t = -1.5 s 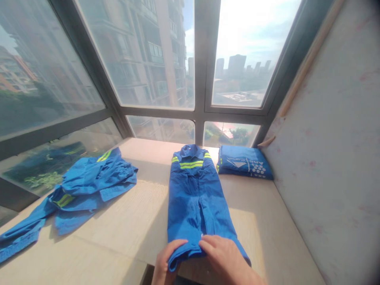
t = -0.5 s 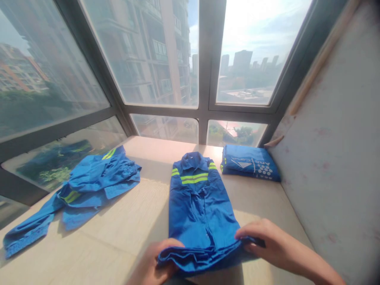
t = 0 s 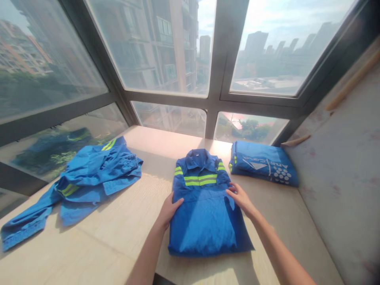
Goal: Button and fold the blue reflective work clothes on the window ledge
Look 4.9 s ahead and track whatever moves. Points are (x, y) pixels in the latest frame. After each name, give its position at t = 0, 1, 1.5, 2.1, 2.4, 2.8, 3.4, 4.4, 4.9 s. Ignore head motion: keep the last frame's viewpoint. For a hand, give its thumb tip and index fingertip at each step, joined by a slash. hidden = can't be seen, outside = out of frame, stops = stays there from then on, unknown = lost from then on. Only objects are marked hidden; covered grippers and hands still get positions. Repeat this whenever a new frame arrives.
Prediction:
blue work jacket with reflective stripes: (205, 206) (206, 205) (205, 210) (204, 211) (205, 217) (208, 227) (212, 235) (204, 199) (200, 194)
left hand: (185, 198)/(183, 192) (180, 208)/(173, 203) (172, 242)/(173, 239) (200, 212)/(200, 196) (199, 221)/(200, 202) (204, 214)/(208, 201) (210, 223)/(216, 212) (165, 201)/(178, 197) (177, 198)/(176, 193)
right hand: (225, 189)/(226, 185) (236, 205)/(239, 195) (242, 226)/(240, 215) (215, 207)/(213, 192) (217, 215)/(215, 199) (217, 282)/(211, 251) outside (202, 171)/(203, 163) (209, 176)/(208, 169)

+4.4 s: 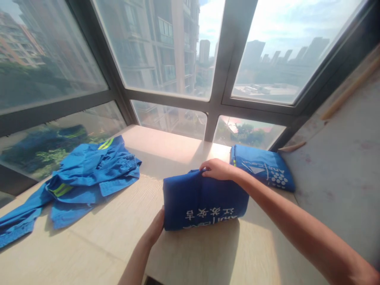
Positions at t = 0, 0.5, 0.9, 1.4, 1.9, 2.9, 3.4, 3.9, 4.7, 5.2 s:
blue work jacket with reflective stripes: (205, 202) (200, 197) (200, 195) (201, 197) (206, 213) (208, 218) (217, 227) (266, 156) (264, 164) (264, 164)
blue work jacket with reflective stripes: (89, 176) (89, 176) (89, 176) (89, 176) (89, 176) (89, 176) (89, 176) (89, 176) (89, 176) (97, 175)
left hand: (166, 203)/(177, 199) (176, 200)/(175, 195) (194, 193)/(193, 179) (197, 194)/(193, 181) (205, 209)/(203, 193) (173, 218)/(169, 215) (189, 221)/(185, 215) (241, 148)/(237, 146) (134, 192)/(129, 184) (124, 183)/(121, 177)
right hand: (203, 174)/(204, 165) (209, 179)/(207, 172) (206, 185)/(204, 175) (208, 186)/(208, 176) (212, 205)/(210, 191) (242, 220)/(243, 214) (259, 228)/(255, 217) (303, 157)/(305, 153) (251, 204)/(254, 191) (237, 214)/(235, 201)

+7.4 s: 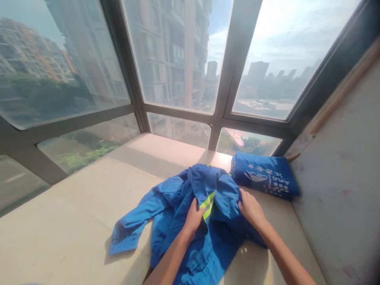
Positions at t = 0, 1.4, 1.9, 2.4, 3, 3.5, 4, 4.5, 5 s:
blue work jacket with reflective stripes: (199, 214) (213, 210) (202, 172) (186, 184) (186, 189) (188, 190) (185, 192) (188, 194) (190, 194)
right hand: (239, 199)/(236, 191) (280, 150)/(276, 154) (284, 43)/(287, 59) (208, 150)/(209, 149) (223, 208)/(222, 206) (252, 183)/(249, 177) (203, 231)/(192, 222) (228, 221)/(223, 219) (240, 224)/(240, 221)

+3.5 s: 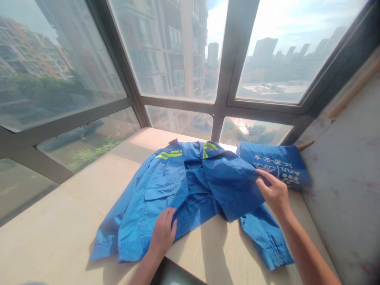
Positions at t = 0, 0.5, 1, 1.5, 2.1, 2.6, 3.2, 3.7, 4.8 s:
left hand: (175, 220)/(178, 211) (183, 201)/(181, 193) (188, 210)/(191, 211) (187, 204)/(188, 203) (187, 198)/(187, 202) (187, 202)/(190, 204) (185, 204)/(186, 206) (189, 208)/(192, 208) (190, 210)/(193, 210)
right hand: (258, 178)/(255, 171) (207, 224)/(196, 216) (232, 215)/(228, 212) (244, 217)/(245, 214) (231, 198)/(229, 199) (196, 204)/(192, 203) (221, 203)/(218, 204) (198, 209)/(196, 209) (196, 209)/(194, 211)

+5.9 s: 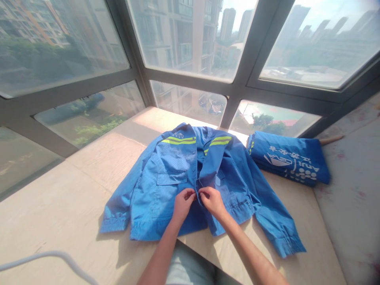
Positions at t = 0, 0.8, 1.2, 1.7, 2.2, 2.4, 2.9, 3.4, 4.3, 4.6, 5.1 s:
blue work jacket with reflective stripes: (195, 179) (195, 180) (194, 179) (195, 180) (195, 178) (194, 178) (195, 179) (197, 182) (198, 184) stops
left hand: (196, 195)/(195, 194) (196, 194)/(196, 193) (196, 191)/(196, 194) (195, 190)/(195, 193) (195, 191)/(194, 192) (195, 191)/(193, 192) (194, 191)/(194, 193) (198, 200)/(200, 194) (192, 208)/(198, 200) (195, 188)/(201, 183) (200, 177)/(201, 173)
right hand: (203, 194)/(197, 193) (200, 193)/(196, 194) (200, 193)/(197, 194) (200, 194)/(196, 194) (200, 196)/(198, 195) (200, 196)/(197, 196) (197, 194)/(196, 197) (200, 194)/(205, 203) (221, 188)/(219, 185) (223, 186)/(218, 183) (221, 185)/(222, 184)

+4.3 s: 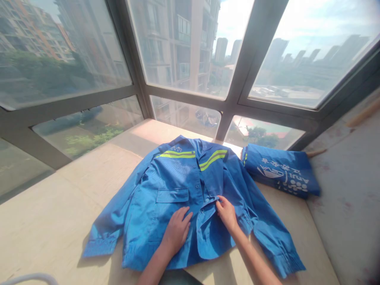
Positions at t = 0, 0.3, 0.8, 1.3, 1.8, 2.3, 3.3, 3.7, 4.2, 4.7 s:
left hand: (188, 224)/(195, 215) (192, 202)/(198, 196) (197, 190)/(198, 186) (196, 188)/(197, 188) (196, 188)/(195, 186) (194, 188)/(193, 187) (192, 189)/(194, 188) (193, 191)/(197, 190) (193, 192)/(198, 190) (193, 189)/(193, 188)
right hand: (218, 202)/(216, 198) (219, 199)/(215, 196) (218, 198)/(219, 197) (221, 186)/(221, 185) (216, 187)/(219, 189) (213, 185)/(212, 185) (200, 189)/(200, 187) (199, 190)/(197, 187) (197, 192)/(195, 189) (197, 191)/(193, 188)

